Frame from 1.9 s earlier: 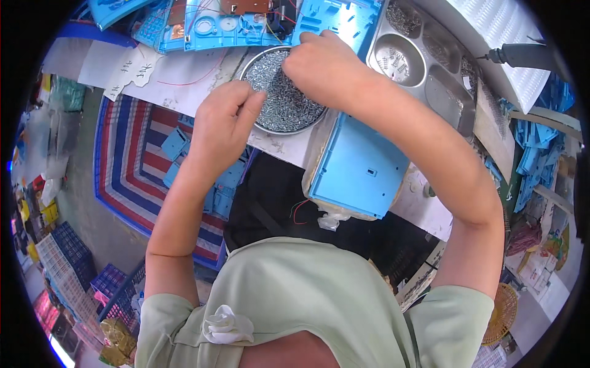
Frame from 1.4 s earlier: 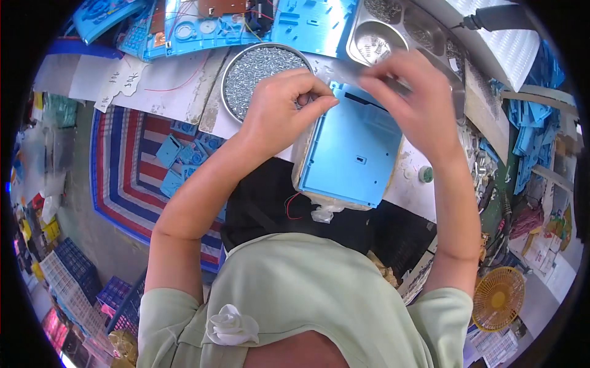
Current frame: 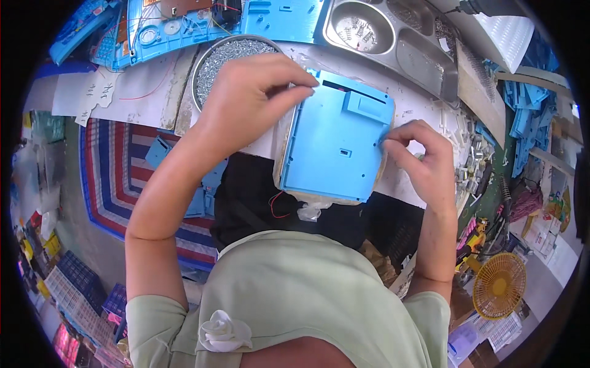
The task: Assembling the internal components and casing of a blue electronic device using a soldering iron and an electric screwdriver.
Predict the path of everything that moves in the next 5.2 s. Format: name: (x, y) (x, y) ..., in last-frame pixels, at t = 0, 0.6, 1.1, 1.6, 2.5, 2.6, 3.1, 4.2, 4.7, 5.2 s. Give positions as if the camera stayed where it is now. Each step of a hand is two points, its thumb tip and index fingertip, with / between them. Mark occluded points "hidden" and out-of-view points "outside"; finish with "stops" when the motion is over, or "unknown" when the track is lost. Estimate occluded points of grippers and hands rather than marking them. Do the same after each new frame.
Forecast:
grey electric screwdriver: (493, 6) (493, 6) hidden hidden hidden hidden hidden (499, 198) (487, 254) (440, 286)
left hand: (300, 94)/(304, 85) (280, 106)/(281, 98) (278, 102)/(279, 92) (260, 121)/(263, 112) (281, 163)/(282, 158) (283, 162)/(282, 158) (326, 168)/(334, 161) (247, 91)/(243, 84) (243, 73)/(232, 75) (331, 157)/(325, 155)
right hand: (388, 148)/(390, 140) (390, 180)/(397, 173) (383, 156)/(393, 150) (370, 147)/(379, 146) (360, 181)/(366, 170) (403, 159)/(419, 137) unknown

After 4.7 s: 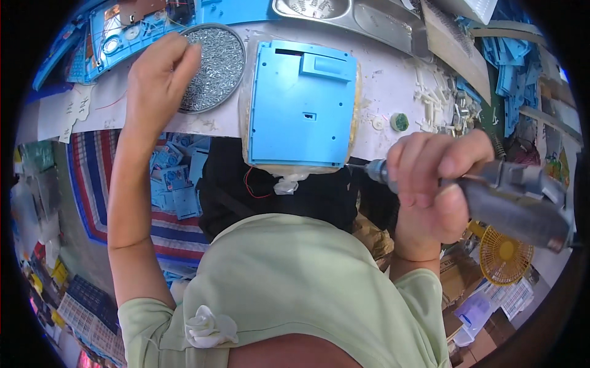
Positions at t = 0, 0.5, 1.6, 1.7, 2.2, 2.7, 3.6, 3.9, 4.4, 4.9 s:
grey electric screwdriver: (484, 198) (435, 239) (466, 42) (464, 38) (486, 86) (404, 46) outside outside outside (266, 69)
left hand: (201, 61)/(190, 64) (298, 126)/(290, 125) (297, 135)/(288, 135) (298, 137)/(290, 135) (289, 130)/(288, 119) (278, 129)/(274, 121) (280, 134)/(274, 137) (274, 134)/(275, 128) (264, 119)/(262, 109) (205, 82)/(197, 78)
right hand: (446, 208)/(451, 160) (367, 231)/(394, 202) (416, 26)/(425, 38) (399, 19)/(408, 33) (527, 195)/(488, 100) (417, 119)/(374, 48) outside outside outside (230, 96)/(252, 69)

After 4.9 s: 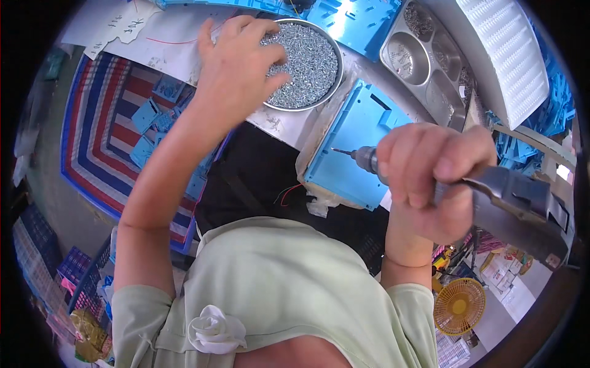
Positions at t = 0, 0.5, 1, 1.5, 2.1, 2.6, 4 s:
closed blue plastic device casing: (358, 143) (358, 143) (358, 143) (358, 143) (358, 143) (374, 141) (168, 142)
grey electric screwdriver: (479, 198) (454, 206) (457, 243) (433, 280) (481, 292) (500, 218) (522, 231)
left hand: (289, 79)/(285, 71) (297, 70)/(287, 62) (315, 156)/(317, 150) (308, 177)/(322, 161) (347, 155)/(376, 147) (372, 142)/(392, 135) (166, 150)/(156, 149)
right hand: (469, 202)/(446, 164) (349, 187)/(380, 163) (455, 249)/(437, 199) (420, 263)/(411, 217) (440, 274)/(451, 235) (487, 190)/(484, 179) (519, 207)/(515, 192)

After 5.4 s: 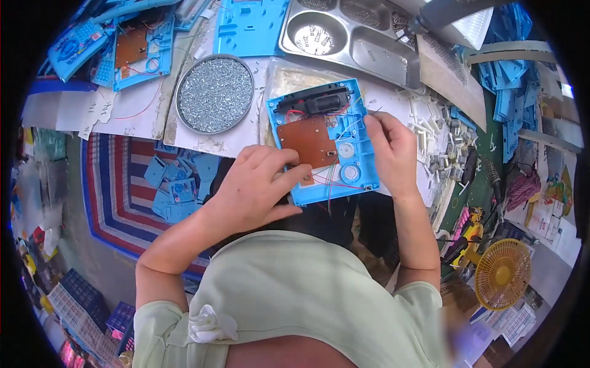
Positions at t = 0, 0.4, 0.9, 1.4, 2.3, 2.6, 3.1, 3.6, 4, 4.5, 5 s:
open blue casing with circuit board and black mechanism: (323, 143) (313, 120) stops
small round black speaker: hidden hidden hidden hidden hidden hidden hidden (336, 174) (326, 158) (331, 157) (331, 157)
white plastic bracket: hidden hidden hidden hidden hidden hidden hidden hidden hidden (428, 127) (408, 139)
left hand: (291, 207)/(304, 173) (259, 172)/(281, 149) (309, 183)/(317, 169) (301, 183)/(311, 172) (276, 183)/(274, 174) (273, 184)/(276, 173) (272, 187)/(272, 176) (270, 182)/(273, 170) (270, 180)/(273, 168) (265, 183)/(269, 170) (359, 58)/(362, 55)
right hand: (364, 121)/(364, 120) (354, 118)/(361, 116) (351, 130)/(349, 120) (336, 155)/(330, 138) (322, 171)/(326, 150) outside outside (352, 174)/(358, 166) (336, 162)/(337, 152) (424, 139)/(428, 130) (434, 115)/(438, 104)

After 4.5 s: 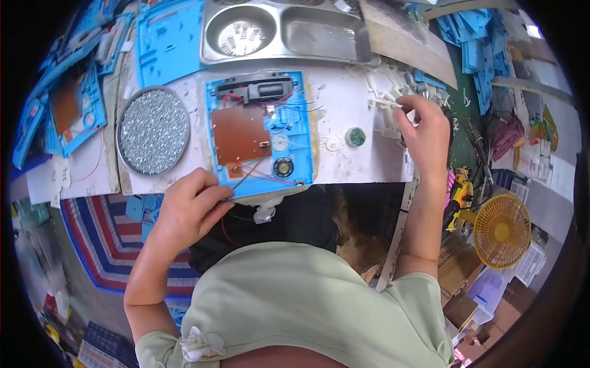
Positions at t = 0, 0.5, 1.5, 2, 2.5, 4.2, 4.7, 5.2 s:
white plastic bracket: (391, 101) (371, 121) (304, 188) (342, 186) (353, 177) (295, 142) (293, 146) (287, 145)
left hand: (228, 207)/(227, 194) (296, 45)/(299, 39) (277, 182)/(289, 179) (292, 129)/(277, 131) (285, 128)/(281, 123) (268, 138)/(264, 131) (265, 139)/(264, 135) (264, 140)/(260, 137)
right hand: (389, 115)/(392, 104) (396, 85)/(398, 72) (311, 193)/(316, 183) (336, 200)/(347, 178) (343, 189)/(354, 168) (307, 149)/(311, 133) (306, 154)/(314, 139) (301, 154)/(302, 137)

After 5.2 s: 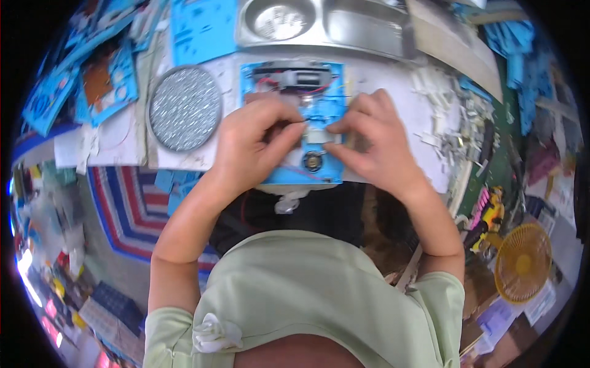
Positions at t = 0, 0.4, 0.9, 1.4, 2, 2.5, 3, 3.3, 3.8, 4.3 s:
small silver motor: hidden hidden (411, 129) (441, 136) (437, 144) (415, 140) (395, 134) (355, 166) (340, 168) (331, 180)
left hand: (297, 128)/(294, 124) (294, 128)/(291, 124) (402, 118)/(408, 95) (405, 137)/(395, 131) (443, 26)/(433, 18) (474, 44)/(472, 38) (322, 171)/(332, 162) (325, 182)/(324, 151) (318, 177)/(319, 158) (310, 182)/(310, 174)
right hand: (334, 148)/(337, 129) (453, 103)/(459, 105) (405, 133)/(417, 119) (426, 150)/(446, 117) (425, 155)/(442, 126) (411, 153)/(416, 127) (399, 142)/(393, 117) (352, 184)/(346, 140) (344, 180)/(340, 151) (337, 188)/(337, 183)

